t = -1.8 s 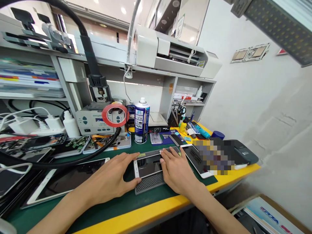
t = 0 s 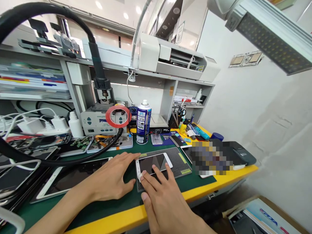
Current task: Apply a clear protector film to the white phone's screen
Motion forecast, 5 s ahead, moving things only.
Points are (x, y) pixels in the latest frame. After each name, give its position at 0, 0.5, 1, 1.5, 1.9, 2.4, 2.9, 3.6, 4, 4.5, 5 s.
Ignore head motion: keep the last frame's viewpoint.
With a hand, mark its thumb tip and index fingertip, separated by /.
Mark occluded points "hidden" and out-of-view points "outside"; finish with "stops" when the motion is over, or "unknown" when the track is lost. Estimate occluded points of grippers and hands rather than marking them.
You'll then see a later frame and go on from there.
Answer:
small white cleaning wipe: (141, 175) (168, 166) (168, 163) (164, 154) (163, 153) (147, 156) (134, 160) (136, 170) (139, 174) (166, 165) (169, 162)
left hand: (134, 179)/(140, 155) (140, 176)/(141, 153) (141, 175)/(141, 153) (140, 175)/(140, 154) (140, 175)/(141, 154) (140, 175)/(141, 153) (137, 174)/(140, 152) (135, 177)/(141, 154) (132, 176)/(140, 154) (132, 175)/(140, 154) (135, 174)/(140, 153)
right hand: (144, 195)/(137, 179) (173, 180)/(165, 170) (172, 172)/(165, 166) (167, 160)/(162, 156) (165, 160)/(161, 155) (148, 167)/(145, 158) (136, 172)/(132, 160) (138, 187)/(133, 175) (140, 192)/(134, 177) (170, 176)/(163, 167) (173, 170)/(167, 165)

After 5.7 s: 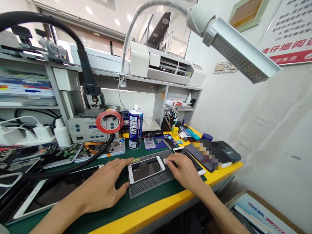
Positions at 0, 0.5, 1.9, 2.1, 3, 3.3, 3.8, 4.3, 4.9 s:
small white cleaning wipe: (165, 161) hidden (170, 142) stops
clear screen protector film: hidden hidden (150, 126) (150, 126) (150, 125) (150, 125) (150, 123) (150, 121) (165, 125)

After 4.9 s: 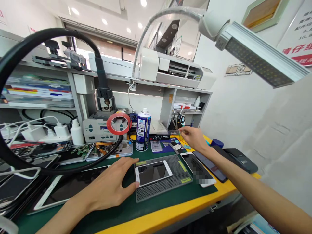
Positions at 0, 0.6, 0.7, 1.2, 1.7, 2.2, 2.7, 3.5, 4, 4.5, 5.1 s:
clear screen protector film: (173, 129) (153, 151) (153, 150) (157, 156) (157, 166) (155, 167) (155, 170) stops
left hand: (138, 181)/(139, 160) (143, 167)/(140, 145) (148, 165)/(143, 143) (150, 168)/(148, 146) (148, 183)/(150, 159) (142, 173)/(143, 153) (142, 166)/(139, 166) (143, 167)/(140, 167) (142, 170)/(139, 167) unknown
right hand: (181, 131)/(178, 131) (169, 151)/(164, 151) (169, 150)/(163, 151) (168, 160)/(162, 142) (166, 156)/(163, 156) (167, 158)/(164, 159) (165, 160)/(162, 160) stops

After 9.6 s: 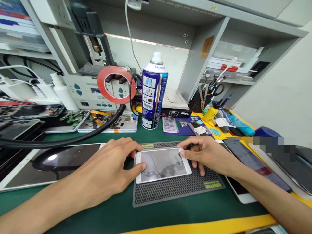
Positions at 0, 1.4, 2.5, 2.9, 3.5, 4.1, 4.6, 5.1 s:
small white cleaning wipe: (200, 130) (200, 130) (200, 130) (200, 130) (200, 130) (226, 123) (234, 125) hidden
left hand: (146, 163)/(142, 153) (147, 162)/(143, 153) (137, 147)/(139, 140) (134, 144)/(138, 143) (133, 145)/(137, 143) (135, 147)/(138, 145) stops
right hand: (178, 153)/(177, 150) (179, 153)/(177, 148) (211, 114)/(212, 120) (210, 120)/(210, 120) (201, 124)/(201, 123) (230, 116)/(230, 117) (236, 117)/(235, 117) unknown

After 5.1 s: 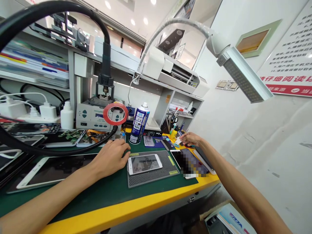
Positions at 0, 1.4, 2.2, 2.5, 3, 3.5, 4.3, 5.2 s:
black squeegee card with gray felt edge: (168, 145) hidden (153, 161) (152, 162) (149, 162) (145, 163) (138, 164) (154, 148)
left hand: (131, 151)/(131, 151) (130, 154)/(132, 155) (126, 151)/(130, 153) (124, 150)/(129, 150) (123, 154)/(129, 153) (122, 157)/(129, 153) (121, 157)/(128, 153) (127, 154)/(134, 157)

